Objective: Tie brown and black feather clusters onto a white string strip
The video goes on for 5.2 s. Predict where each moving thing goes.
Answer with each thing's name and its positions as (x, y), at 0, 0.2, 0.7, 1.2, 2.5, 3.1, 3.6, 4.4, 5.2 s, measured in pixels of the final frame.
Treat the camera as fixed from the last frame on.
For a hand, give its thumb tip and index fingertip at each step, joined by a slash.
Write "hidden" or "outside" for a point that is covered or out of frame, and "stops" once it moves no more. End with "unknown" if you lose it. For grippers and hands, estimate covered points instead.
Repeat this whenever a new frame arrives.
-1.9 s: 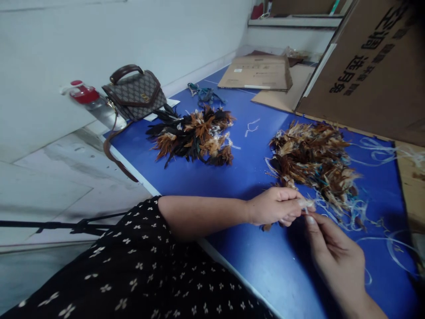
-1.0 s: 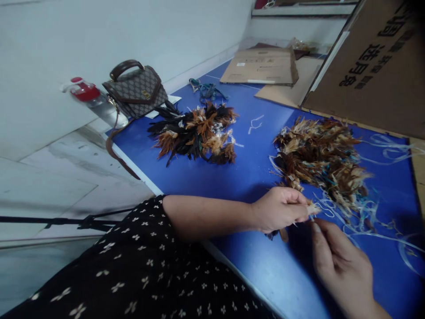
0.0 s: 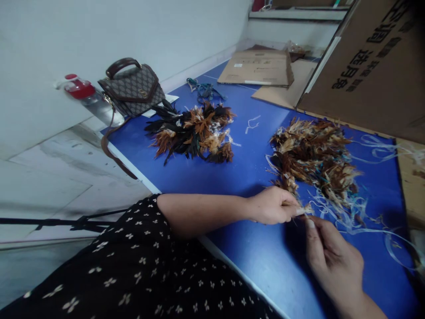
brown feather cluster with white string: (297, 213) (299, 209) (301, 206) (305, 208) (305, 233) (311, 222) (304, 208) (296, 225) (292, 240)
left hand: (309, 217)/(299, 219) (306, 211)/(294, 217) (302, 209)/(301, 213) (306, 212)/(307, 218) (306, 233)/(303, 239) (315, 227)/(313, 234) (305, 214)/(303, 221) (314, 209)/(305, 215) (310, 228)/(308, 235)
right hand: (306, 225)/(301, 222) (305, 225)/(301, 225) (306, 232)/(302, 229) (306, 228)/(304, 235) (317, 230)/(313, 235) (312, 231)/(310, 241) (306, 232)/(307, 241) (323, 218)/(323, 212) (306, 220)/(305, 218)

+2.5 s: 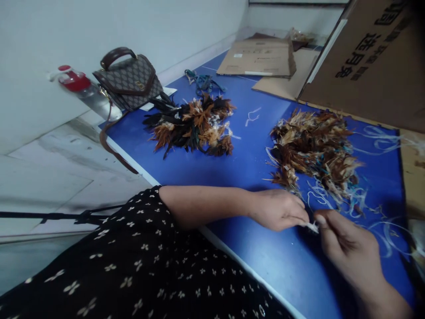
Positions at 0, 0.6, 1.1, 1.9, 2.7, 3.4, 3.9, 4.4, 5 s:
brown feather cluster with white string: (304, 223) (311, 212) (303, 199) (296, 216) (291, 230) (292, 224) (290, 224) (287, 229) (289, 252)
left hand: (305, 223)/(302, 229) (314, 217)/(312, 223) (304, 205)/(303, 211) (314, 200)/(305, 206) (309, 217)/(307, 225) (308, 211)/(306, 217) (308, 207)/(307, 208) (311, 216)/(304, 210) (309, 246)/(299, 230)
right hand: (316, 220)/(312, 224) (311, 221)/(310, 230) (306, 222)/(306, 231) (323, 208)/(322, 203) (305, 210)/(304, 209) unknown

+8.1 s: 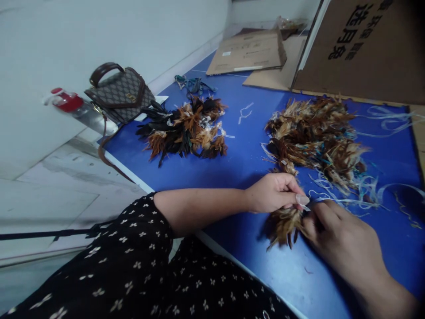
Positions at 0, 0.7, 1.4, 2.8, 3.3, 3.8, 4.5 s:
brown feather cluster with white string: (287, 224) (274, 219) (285, 240) (296, 236) (292, 224) (293, 225) (297, 227)
left hand: (323, 208)/(300, 198) (308, 210)/(295, 197) (306, 230)/(302, 218) (306, 220)/(296, 216) (307, 215)/(298, 221) (304, 212)/(309, 214) (301, 206)/(302, 214)
right hand: (307, 213)/(315, 224) (307, 214)/(310, 217) (308, 222)/(305, 202) (310, 217)/(308, 206) (312, 216)/(312, 207) (315, 220)/(312, 208) (325, 212)/(326, 210)

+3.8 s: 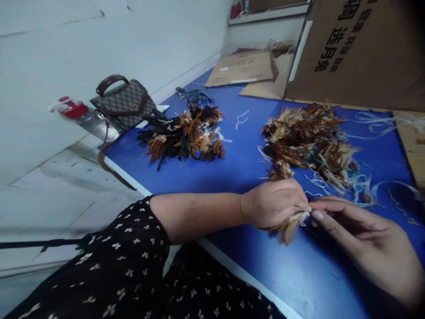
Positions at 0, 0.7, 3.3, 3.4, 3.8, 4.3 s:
brown feather cluster with white string: (291, 224) (295, 226) (283, 176) (287, 181) (283, 189) (289, 197)
large metal scissors: hidden hidden hidden (338, 239) (327, 224) (333, 232)
left hand: (301, 209)/(306, 212) (298, 204)/(299, 212) (285, 175)/(288, 175) (283, 177)/(292, 179) (285, 181)/(293, 183) (290, 193)/(295, 193)
right hand: (312, 216)/(309, 206) (321, 209)/(322, 207) unknown

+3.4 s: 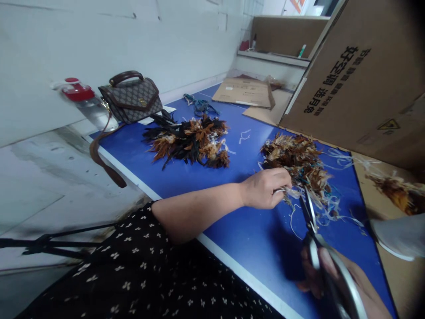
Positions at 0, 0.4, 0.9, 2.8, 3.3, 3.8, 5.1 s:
brown feather cluster with white string: (287, 193) (284, 200) (288, 206) (209, 145) stops
large metal scissors: (317, 244) (311, 231) (314, 238) (378, 226) hidden hidden hidden
brown feather cluster with green thread: hidden hidden hidden hidden (281, 180) (291, 207) (277, 217)
left hand: (282, 190)/(290, 192) (285, 194)/(289, 196) (288, 204)/(291, 204) (257, 172)/(262, 162) (281, 182)/(282, 184) (289, 207)/(287, 209) (287, 210)/(283, 209)
right hand: (314, 255)/(304, 265) (309, 238)/(305, 254) (322, 252)/(305, 268) unknown

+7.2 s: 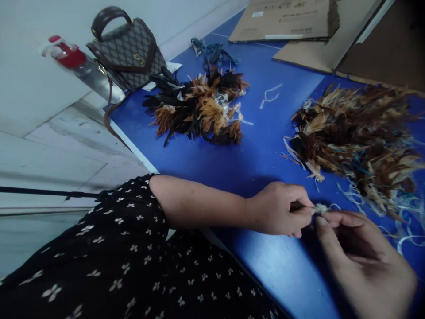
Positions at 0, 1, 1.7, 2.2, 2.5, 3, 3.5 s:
brown feather cluster with green thread: (312, 214) (316, 230) (308, 239) (314, 229) (309, 236) (310, 231) (305, 226)
left hand: (317, 225)/(312, 215) (332, 242)/(318, 228) (347, 256)/(314, 238) (344, 235)/(315, 222) (351, 246)/(316, 233) (339, 225)/(327, 234) (342, 223)/(320, 226)
right hand: (315, 224)/(323, 217) (322, 234)/(329, 234) unknown

